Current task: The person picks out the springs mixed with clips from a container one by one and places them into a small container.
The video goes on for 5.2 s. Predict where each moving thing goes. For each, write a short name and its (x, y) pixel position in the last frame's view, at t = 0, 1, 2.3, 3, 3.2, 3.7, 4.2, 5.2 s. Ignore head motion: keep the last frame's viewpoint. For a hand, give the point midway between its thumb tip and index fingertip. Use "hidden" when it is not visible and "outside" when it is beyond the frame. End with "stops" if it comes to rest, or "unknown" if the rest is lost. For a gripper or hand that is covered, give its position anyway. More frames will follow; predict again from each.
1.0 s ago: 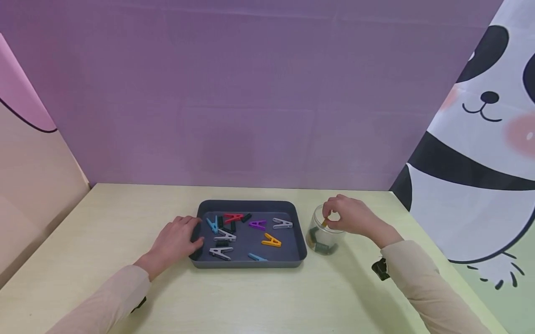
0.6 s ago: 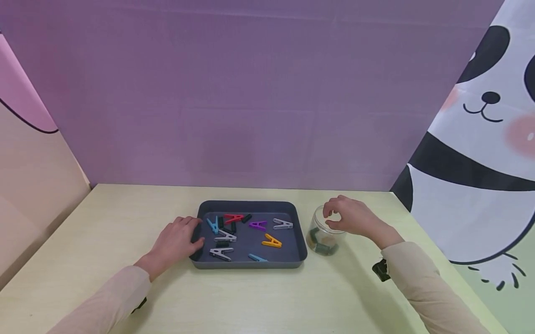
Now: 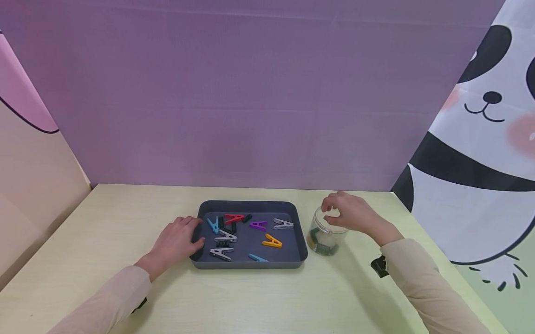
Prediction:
right hand: (334, 214) (302, 212) (273, 214) (262, 214) (261, 214) stops

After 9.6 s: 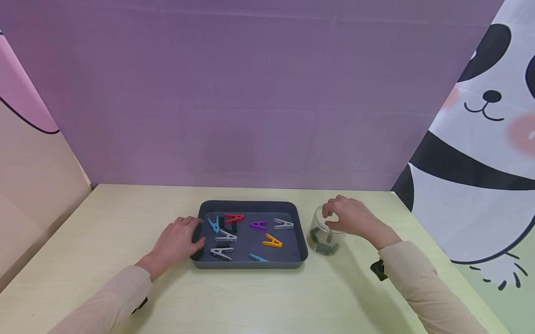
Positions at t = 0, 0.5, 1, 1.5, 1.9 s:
right hand: (335, 220) (334, 216) (321, 209) (300, 216) (287, 223)

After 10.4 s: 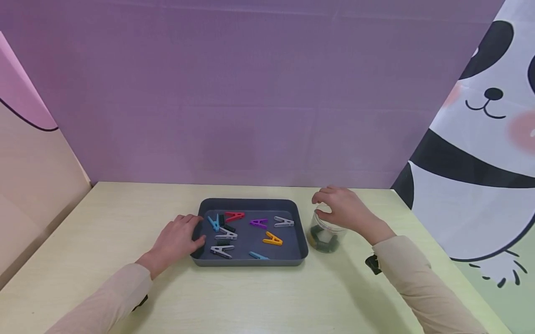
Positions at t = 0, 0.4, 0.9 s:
right hand: (323, 207) (310, 213) (294, 223)

